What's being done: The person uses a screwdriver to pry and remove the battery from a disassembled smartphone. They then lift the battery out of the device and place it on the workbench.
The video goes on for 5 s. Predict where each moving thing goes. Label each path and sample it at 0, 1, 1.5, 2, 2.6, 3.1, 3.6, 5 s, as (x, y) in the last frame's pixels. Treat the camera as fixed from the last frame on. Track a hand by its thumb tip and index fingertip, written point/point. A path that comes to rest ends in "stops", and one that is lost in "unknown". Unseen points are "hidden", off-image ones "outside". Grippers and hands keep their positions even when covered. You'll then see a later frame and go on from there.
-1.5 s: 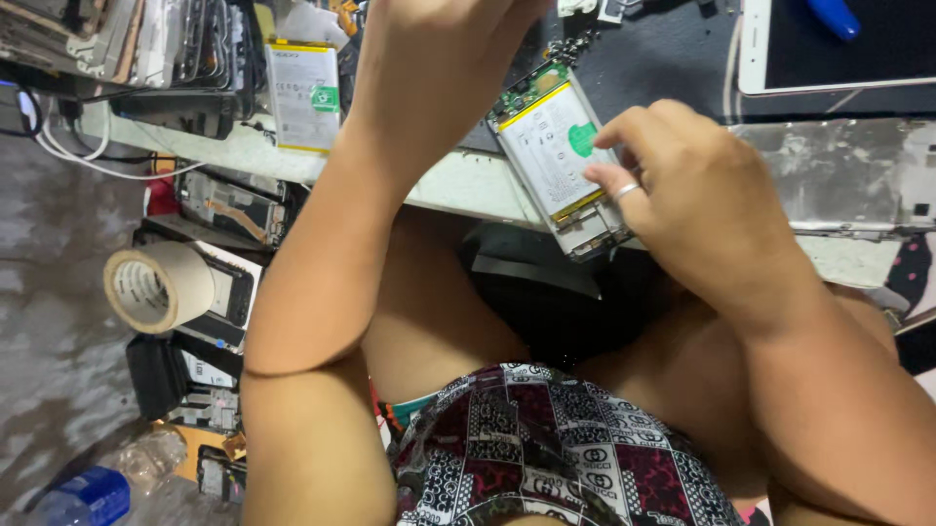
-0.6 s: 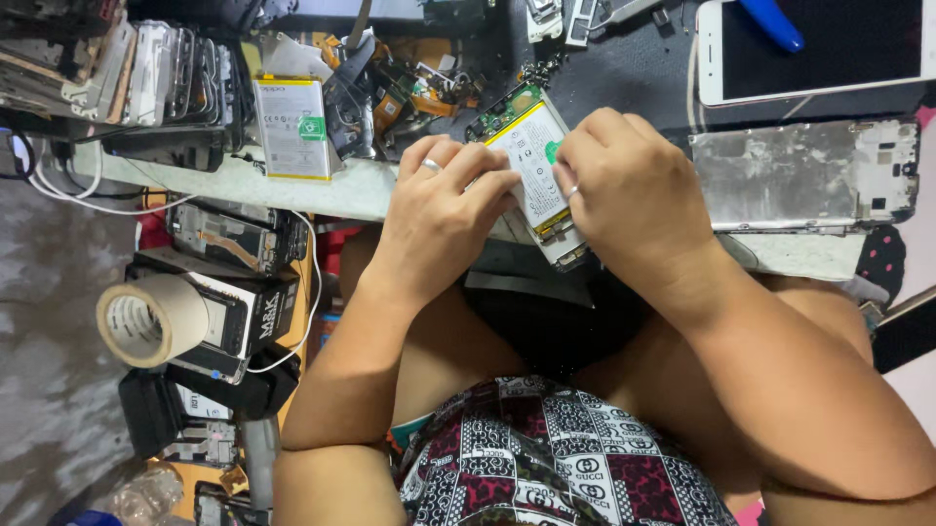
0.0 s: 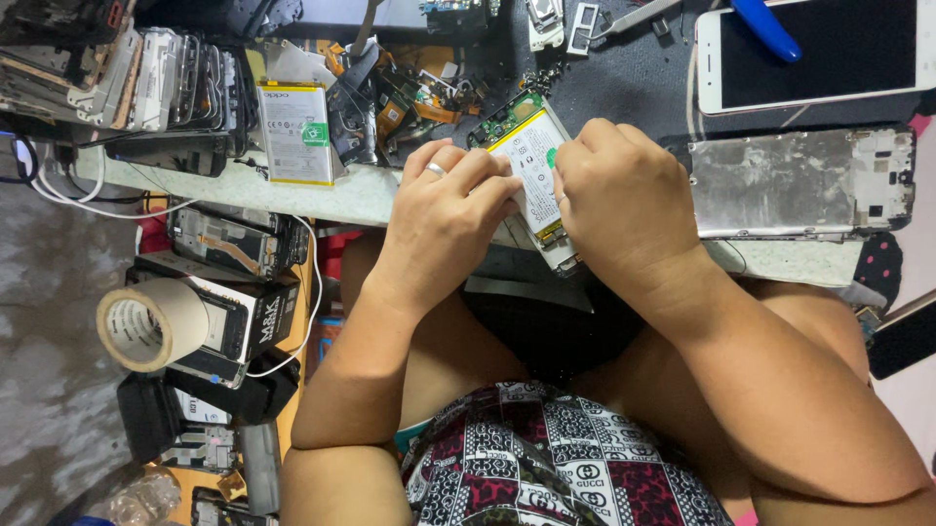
opened smartphone chassis with green circuit board: (540, 184) (540, 184) (544, 183) (542, 182) (540, 182) (540, 183) (553, 193) (559, 173)
silver phone battery with yellow edges and green pull tab: (535, 174) (535, 174) (535, 174) (535, 174) (535, 174) (535, 174) (547, 187) (557, 173)
left hand: (515, 204)/(514, 187) (515, 204)/(514, 188) (517, 203)/(517, 187) (519, 203)/(516, 189) (516, 202)/(514, 186) (514, 204)/(514, 187) (544, 156)/(565, 110) (532, 158)/(548, 137)
right hand: (557, 172)/(571, 176) (553, 185)/(567, 178) (563, 184)/(564, 177) (557, 177)/(565, 163) (551, 177)/(569, 150) (563, 176)/(566, 169) (560, 163)/(569, 143) (565, 192)/(582, 142)

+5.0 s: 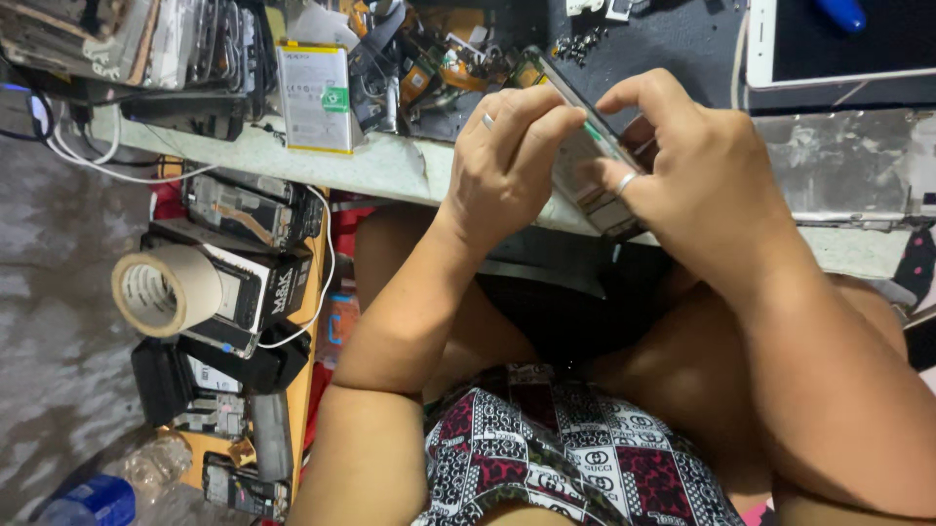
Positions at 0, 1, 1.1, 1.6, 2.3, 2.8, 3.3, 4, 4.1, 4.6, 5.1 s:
opened smartphone chassis with green circuit board: (585, 146) (607, 92) (610, 86) (619, 74) (655, 74) (626, 82) (646, 69) (665, 100) stops
silver phone battery with yellow edges and green pull tab: (582, 146) (601, 80) (602, 75) (613, 64) (650, 69) (619, 83) (635, 60) (658, 91) stops
left hand: (556, 130)/(575, 106) (609, 108)/(602, 115) (614, 104)/(604, 116) (647, 111)/(607, 124) (680, 140)/(658, 141) (668, 141)/(649, 144) (657, 114)/(628, 118) (676, 157)/(659, 153) (679, 159)/(660, 155) (665, 164)/(638, 138) (683, 150)/(641, 163)
right hand: (590, 167)/(611, 113) (618, 129)/(633, 75) (627, 128)/(633, 82) (669, 106)/(649, 89) (674, 84)/(758, 0) (677, 80)/(705, 88) (682, 61)/(718, 78) (634, 88)/(627, 55) (662, 80)/(620, 43) (716, 96)/(641, 23) (750, 84)/outside

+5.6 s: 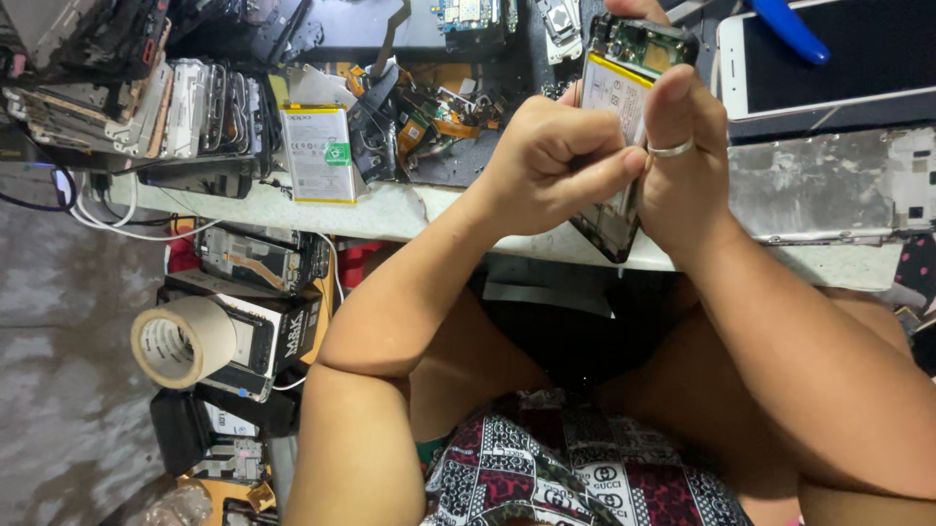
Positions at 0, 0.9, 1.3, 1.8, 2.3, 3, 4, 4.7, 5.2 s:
opened smartphone chassis with green circuit board: (626, 134) (627, 143) (643, 130) (691, 123) (691, 133) (743, 125) (556, 206) stops
silver phone battery with yellow edges and green pull tab: (614, 117) (607, 128) (598, 112) (600, 72) (590, 90) (502, 55) (474, 51) (497, 60) (562, 79)
left hand: (639, 158)/(592, 176) (620, 164)/(569, 186) (578, 119)/(555, 154) (552, 44)/(551, 12) (593, 97)/(581, 50) (472, 48)/(458, 38) (432, 35)/(434, 26) (471, 54)/(459, 36) (561, 71)/(548, 49)
right hand: (685, 88)/(610, 43) (682, 88)/(582, 93) (775, 54)/(621, 76) (851, 47)/(698, 8) (703, 84)/(699, 46) (805, 24)/(783, 27) (510, 179)/(479, 127) (557, 121)/(588, 89) (589, 110)/(596, 91)

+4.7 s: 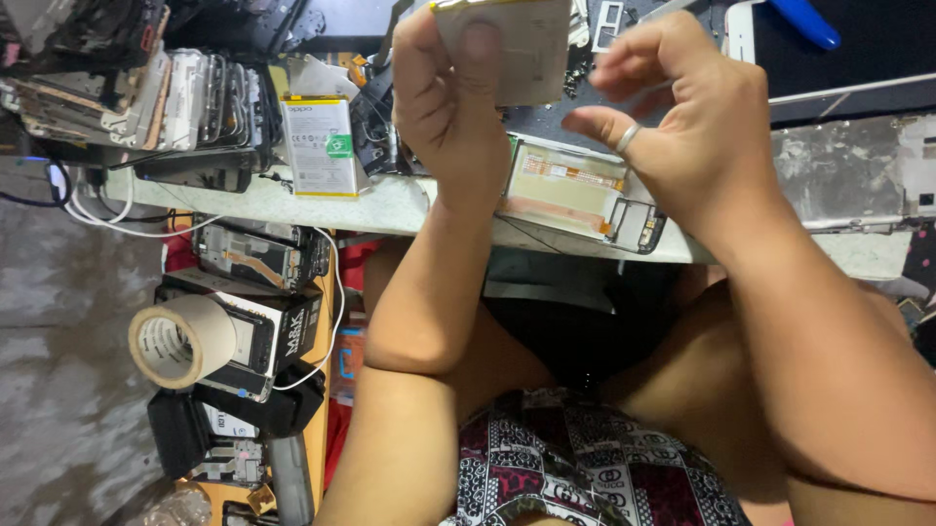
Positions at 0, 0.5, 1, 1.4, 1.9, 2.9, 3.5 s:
silver phone battery with yellow edges and green pull tab: (512, 51) (578, 70) (577, 82) (607, 104) (610, 75) (631, 86) (408, 99)
left hand: (485, 45)/(473, 27) (576, 61)/(564, 40) (573, 72)/(560, 60) (581, 79)/(588, 74) (653, 137)/(660, 82) (578, 67)/(579, 57) (366, 98)/(331, 45)
right hand: (572, 113)/(604, 80) (605, 101)/(612, 81) (594, 105)/(604, 83) (601, 104)/(601, 86) (690, 58)/(653, 38) (677, 55)/(648, 69) (725, 94)/(677, 94)

